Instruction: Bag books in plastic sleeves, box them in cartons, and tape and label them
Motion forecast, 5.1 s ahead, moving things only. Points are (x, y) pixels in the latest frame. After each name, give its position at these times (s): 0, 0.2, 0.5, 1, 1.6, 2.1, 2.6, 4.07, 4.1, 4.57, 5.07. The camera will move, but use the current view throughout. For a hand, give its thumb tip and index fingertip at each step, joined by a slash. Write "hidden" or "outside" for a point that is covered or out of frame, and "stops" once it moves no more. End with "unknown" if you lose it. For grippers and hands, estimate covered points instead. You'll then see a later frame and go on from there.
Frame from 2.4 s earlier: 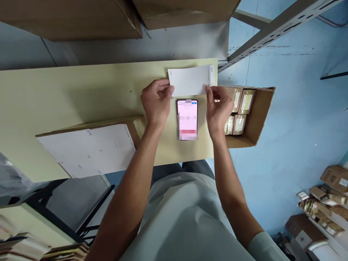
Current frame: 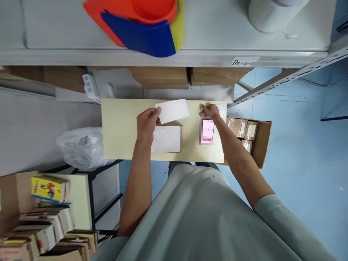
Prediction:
white shipping label: (172, 111) (176, 120) (187, 140) (206, 166) (217, 187) (220, 198) (219, 202) (139, 175) (137, 172) (85, 148) (71, 159)
left hand: (162, 105)/(159, 114) (162, 118)/(159, 127) (175, 139)/(169, 142) (184, 171)/(181, 168) (187, 213)/(185, 201) (191, 237)/(189, 219) (190, 241)/(189, 226) (132, 183)/(124, 159) (127, 181)/(122, 160) (69, 158)/(77, 155) (27, 131)/(45, 129)

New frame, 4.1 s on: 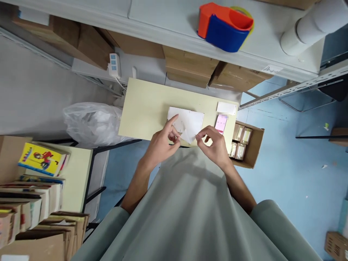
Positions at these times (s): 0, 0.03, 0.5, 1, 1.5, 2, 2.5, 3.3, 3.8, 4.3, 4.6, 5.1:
white shipping label: (189, 131) (187, 130) (145, 107) (136, 112) (144, 118) (170, 124) (187, 131) (186, 131) (184, 125) (185, 124) (185, 124) (182, 124)
left hand: (178, 140)/(180, 117) (174, 139)/(176, 118) (110, 117)/(117, 116) (68, 86)/(80, 90) (137, 114)/(138, 115) (160, 123)/(161, 125) (177, 130)/(176, 131) (179, 129)/(175, 131) (174, 120)/(175, 122) stops
right hand: (198, 138)/(197, 141) (196, 136)/(195, 139) (153, 109)/(156, 115) (136, 112)/(140, 119) (145, 121)/(145, 125) (170, 134)/(171, 132) (199, 133)/(198, 138) (197, 133)/(199, 138) (195, 125)/(195, 129) (195, 126)/(195, 130) (194, 120)/(195, 123) (178, 121)/(182, 123)

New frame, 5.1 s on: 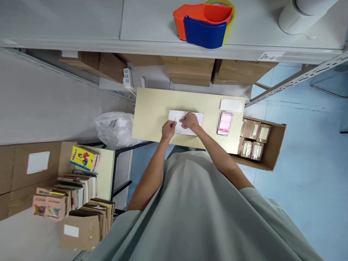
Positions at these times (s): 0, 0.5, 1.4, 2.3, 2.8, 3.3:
small white-topped cardboard carton: (185, 123) (185, 123) (185, 123) (185, 123) (179, 131) (210, 160)
left hand: (175, 122)/(176, 124) (176, 123)/(175, 124) (176, 128)/(174, 125) (174, 139)/(173, 137) (176, 146)/(173, 144) (199, 164)/(197, 158)
right hand: (179, 122)/(182, 125) (179, 123)/(181, 125) (179, 123)/(181, 128) (192, 143)/(201, 136) (197, 138)/(199, 127) (223, 165)/(227, 153)

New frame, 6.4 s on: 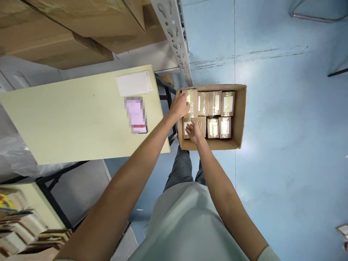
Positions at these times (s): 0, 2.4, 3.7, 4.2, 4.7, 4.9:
yellow cartoon book with blue spine: (5, 201) (5, 201) (10, 203) (31, 202) outside outside
left hand: (186, 104)/(189, 96) outside/(35, 254) (11, 214)/(14, 210) (30, 215)/(35, 211) outside outside
right hand: (189, 120)/(185, 120) (1, 250)/outside outside/(11, 198) unknown

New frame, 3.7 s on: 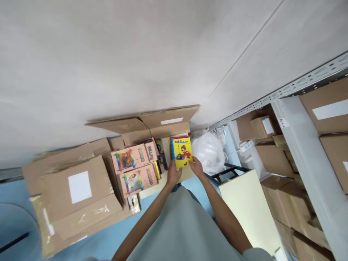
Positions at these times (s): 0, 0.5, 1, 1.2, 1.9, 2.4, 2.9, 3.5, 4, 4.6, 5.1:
yellow cartoon book with blue spine: (181, 151) (187, 173) (233, 194) (268, 218) (311, 255) outside outside (304, 252) outside outside outside
left hand: (182, 167)/(176, 157) (180, 180)/(179, 178) (226, 197)/(225, 192) (263, 223)/(257, 212) outside/(305, 249) outside outside outside/(296, 260) outside/(302, 247) outside/(314, 260) outside

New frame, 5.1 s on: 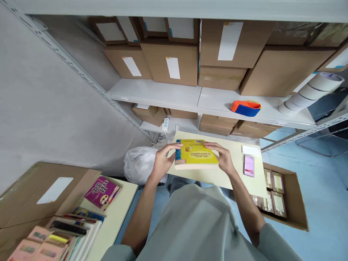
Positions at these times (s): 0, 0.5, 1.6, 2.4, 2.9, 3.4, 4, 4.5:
yellow cartoon book with blue spine: (196, 153) (197, 151) (208, 148) (175, 144) (187, 160) (189, 150) (180, 143) (180, 143)
left hand: (180, 151)/(180, 149) (185, 155)/(185, 149) (207, 163)/(216, 157) unknown
right hand: (207, 153)/(205, 149) (210, 153)/(208, 146) (202, 151)/(199, 152) (178, 157)/(177, 157) (193, 156)/(195, 159) (191, 151)/(193, 152) (169, 161)/(172, 161) (154, 166)/(157, 167)

